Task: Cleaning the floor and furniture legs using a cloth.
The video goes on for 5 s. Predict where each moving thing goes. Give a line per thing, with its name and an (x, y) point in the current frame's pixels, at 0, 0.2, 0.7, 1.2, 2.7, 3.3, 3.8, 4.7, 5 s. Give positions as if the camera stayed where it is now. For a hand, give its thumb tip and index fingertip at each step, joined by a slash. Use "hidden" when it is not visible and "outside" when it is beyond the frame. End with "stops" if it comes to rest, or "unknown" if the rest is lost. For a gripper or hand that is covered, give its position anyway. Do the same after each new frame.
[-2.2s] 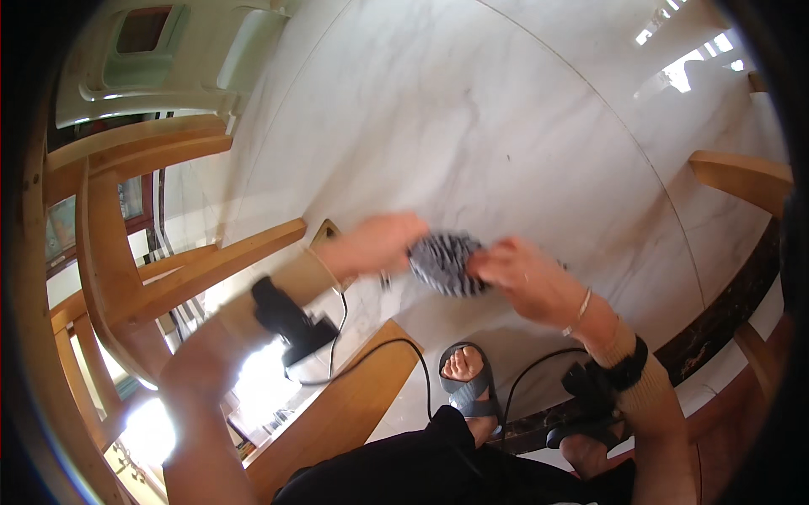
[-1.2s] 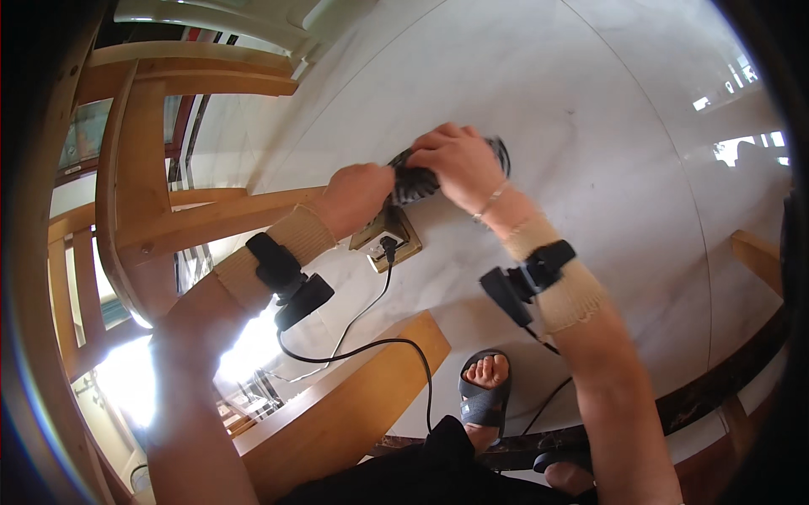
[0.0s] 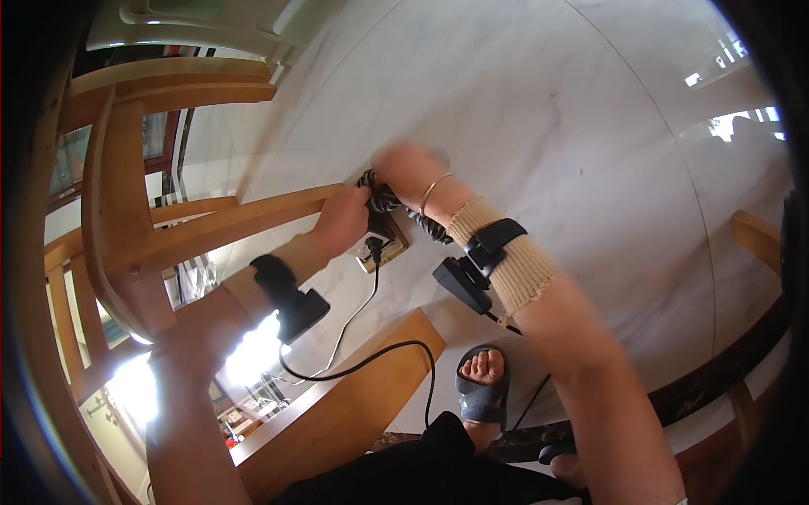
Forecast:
black and white striped cloth: (389, 199) (411, 193) (467, 173) (505, 195) (445, 135) (462, 22) (641, 222) (396, 43) (410, 153)
left hand: (359, 208)/(366, 205) (396, 204)/(396, 204) (427, 187)/(436, 181) (474, 232)/(483, 219) (422, 182)/(422, 147) (461, 73)/(462, 29) (598, 264)/(627, 246) (355, 71)/(363, 62) (384, 193)/(381, 184)
right hand: (386, 189)/(386, 187) (428, 201)/(425, 200) (485, 162)/(478, 167) (553, 200)/(523, 193) (457, 116)/(451, 111) (479, 19)/(463, 13) (653, 254)/(658, 225) (424, 61)/(424, 51) (455, 152)/(441, 150)

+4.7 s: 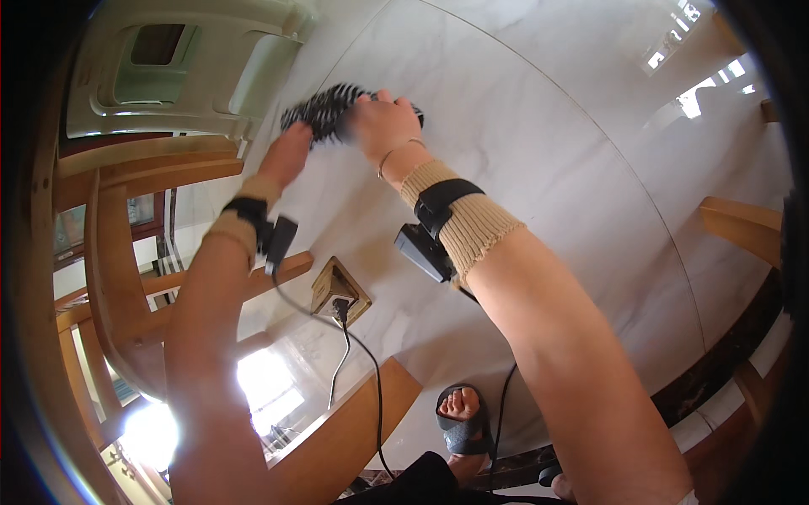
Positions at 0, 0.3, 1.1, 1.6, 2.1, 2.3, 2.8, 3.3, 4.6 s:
black and white striped cloth: (335, 111) (360, 218) (517, 319) (380, 246) (392, 319) (373, 329) (432, 350) (428, 347) (402, 179)
left hand: (305, 142)/(311, 133) (344, 257)/(340, 249) (468, 343)/(471, 331) (359, 272)/(355, 269) (360, 330)/(357, 323) (356, 339)/(352, 331) (424, 381)/(417, 378) (403, 362)/(396, 355) (377, 232)/(373, 177)
right hand: (359, 126)/(360, 116) (398, 211)/(386, 212) (563, 315)/(551, 313) (406, 244)/(391, 236) (417, 317)/(417, 315) (384, 326)/(382, 322) (452, 360)/(450, 358) (435, 325)/(438, 324) (439, 170)/(410, 170)

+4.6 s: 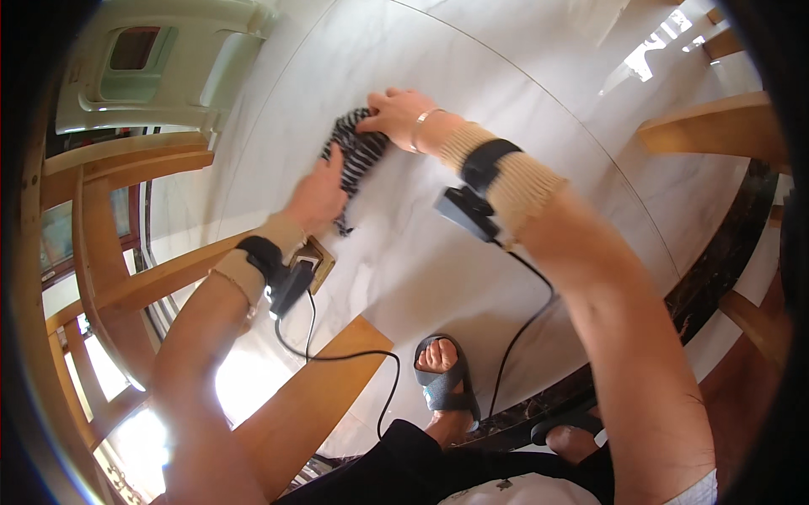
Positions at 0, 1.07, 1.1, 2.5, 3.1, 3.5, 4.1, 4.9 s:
black and white striped cloth: (356, 145) (395, 176) (391, 163) (416, 131) outside outside (552, 198) (511, 129)
left hand: (338, 197)/(331, 148) (391, 235)/(382, 195) (376, 222)/(367, 183) (419, 146)/(409, 104) outside outside (558, 228)/(586, 220) (499, 207)/(504, 134)
right hand: (388, 132)/(363, 136) (404, 178)/(389, 153) (402, 194)/(392, 160) (417, 207)/(420, 182) (402, 28)/(404, 2) (492, 33)/(523, 13) (484, 257)/(505, 231) (543, 111)/(524, 99)

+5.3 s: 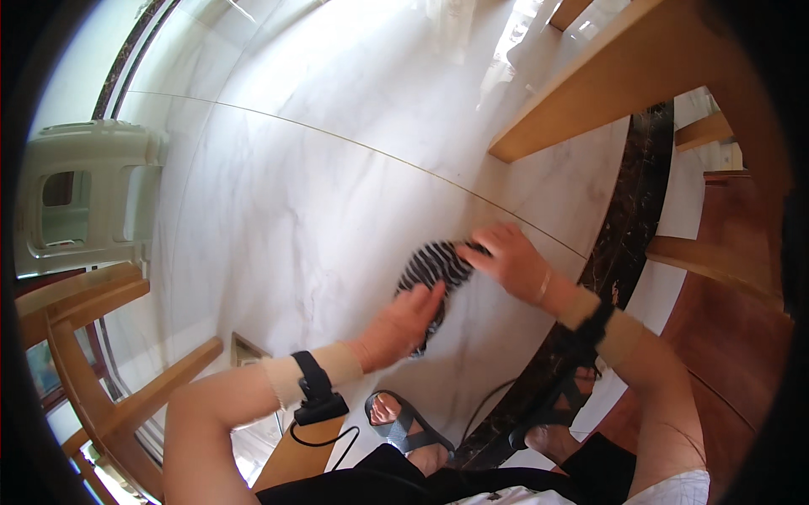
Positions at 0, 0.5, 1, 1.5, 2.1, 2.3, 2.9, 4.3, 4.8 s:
black and white striped cloth: (435, 268) (426, 258) (443, 275) (326, 195) (415, 331) (412, 260) (235, 233) (350, 207) (436, 338)
left hand: (417, 329)/(440, 285) (392, 315)/(418, 265) (406, 308)/(431, 268) (289, 233)/(313, 181) (392, 359)/(402, 328) (377, 277)/(394, 259) (212, 251)/(223, 219) (322, 260)/(333, 223) (388, 363)/(419, 345)
right hand: (481, 264)/(465, 251) (465, 254)/(452, 244) (488, 285)/(476, 276) (373, 188)/(356, 183) (454, 329)/(435, 323) (461, 271)/(440, 257) (259, 223)/(258, 219) (404, 185)/(378, 190) (489, 338)/(467, 336)

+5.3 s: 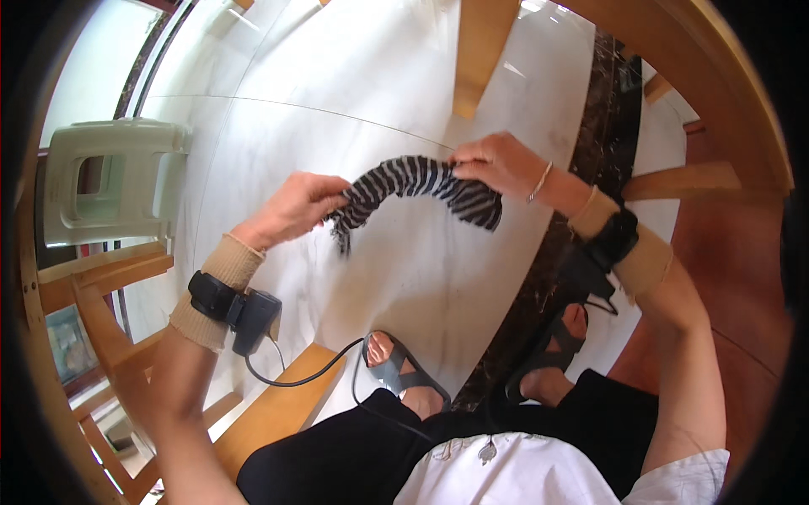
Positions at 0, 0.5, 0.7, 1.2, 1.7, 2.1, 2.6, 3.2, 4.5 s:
black and white striped cloth: (411, 179) (428, 183) (429, 186) (424, 189) (450, 178) (469, 160) (481, 194) (495, 173) (431, 160)
left hand: (341, 203)/(348, 202) (369, 181)/(373, 169) (360, 192)/(351, 183) (391, 218)/(356, 188) (410, 150)/(417, 157) (452, 131)/(460, 136) (436, 149)/(425, 155) (469, 174)/(487, 156) (403, 170)/(418, 156)
right hand: (459, 172)/(454, 165) (530, 164)/(526, 164) (561, 180)/(556, 179) (468, 207)/(461, 162) (489, 142)/(490, 127) (479, 199)/(487, 160) (523, 173)/(525, 157) (524, 188)/(515, 166) (460, 174)/(447, 158)

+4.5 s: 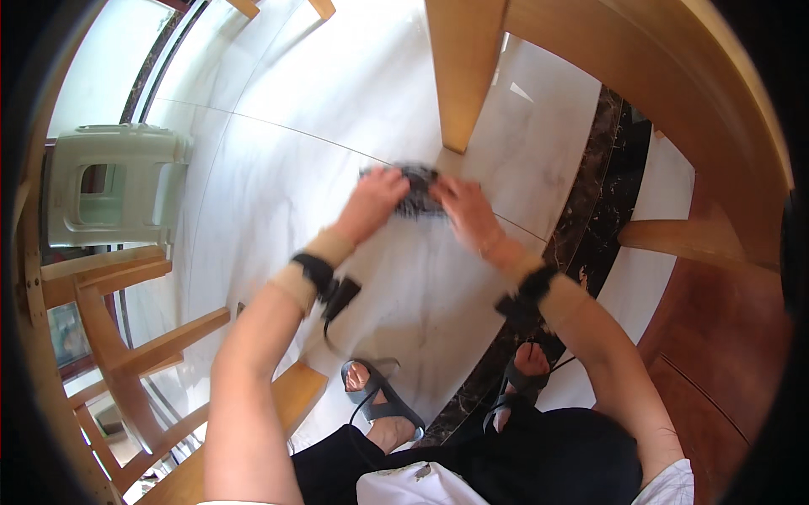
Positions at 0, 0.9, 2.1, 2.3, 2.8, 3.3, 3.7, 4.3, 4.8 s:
black and white striped cloth: (417, 189) (301, 144) (312, 112) (323, 191) (389, 246) (367, 92) (374, 238) (361, 172) (289, 157)
left hand: (388, 199)/(404, 185) (273, 152)/(288, 134) (284, 139)/(299, 112) (299, 217)/(310, 190) (361, 262)/(376, 245) (342, 95)/(358, 82) (349, 254)/(359, 231) (329, 180)/(343, 159) (302, 190)/(280, 167)
right hand: (446, 205)/(434, 188) (326, 152)/(310, 135) (336, 108)/(315, 104) (347, 183)/(329, 178) (428, 250)/(401, 237) (389, 114)/(377, 93) (410, 245)/(394, 236) (399, 182)/(377, 168) (285, 150)/(283, 152)

